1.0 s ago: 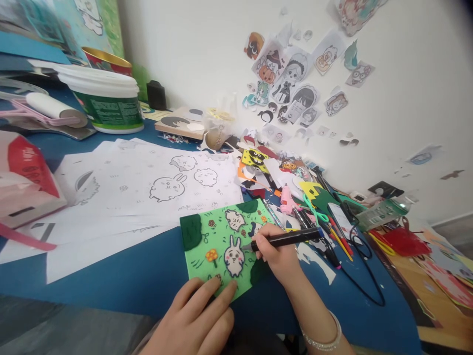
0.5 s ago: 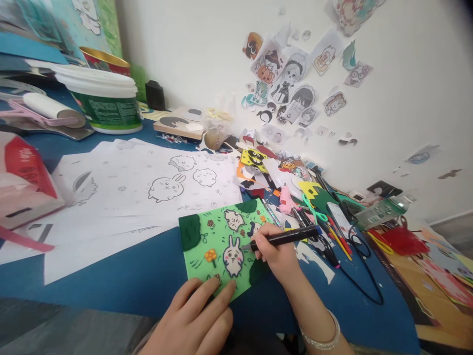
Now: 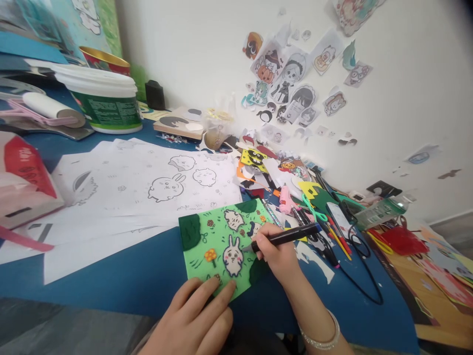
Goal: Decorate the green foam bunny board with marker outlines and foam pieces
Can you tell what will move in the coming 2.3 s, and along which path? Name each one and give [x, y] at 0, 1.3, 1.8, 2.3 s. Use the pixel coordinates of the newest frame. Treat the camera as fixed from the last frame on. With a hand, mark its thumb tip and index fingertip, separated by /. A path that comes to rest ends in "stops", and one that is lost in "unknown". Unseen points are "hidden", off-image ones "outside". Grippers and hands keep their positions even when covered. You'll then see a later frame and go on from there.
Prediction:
black marker pen: [285, 236] [300, 236] [341, 263] [300, 282]
green foam bunny board: [227, 248] [227, 248] [227, 248] [245, 240]
right hand: [256, 235]/[264, 252] [273, 227]/[271, 240] [315, 235]/[302, 234] [284, 257]/[278, 241]

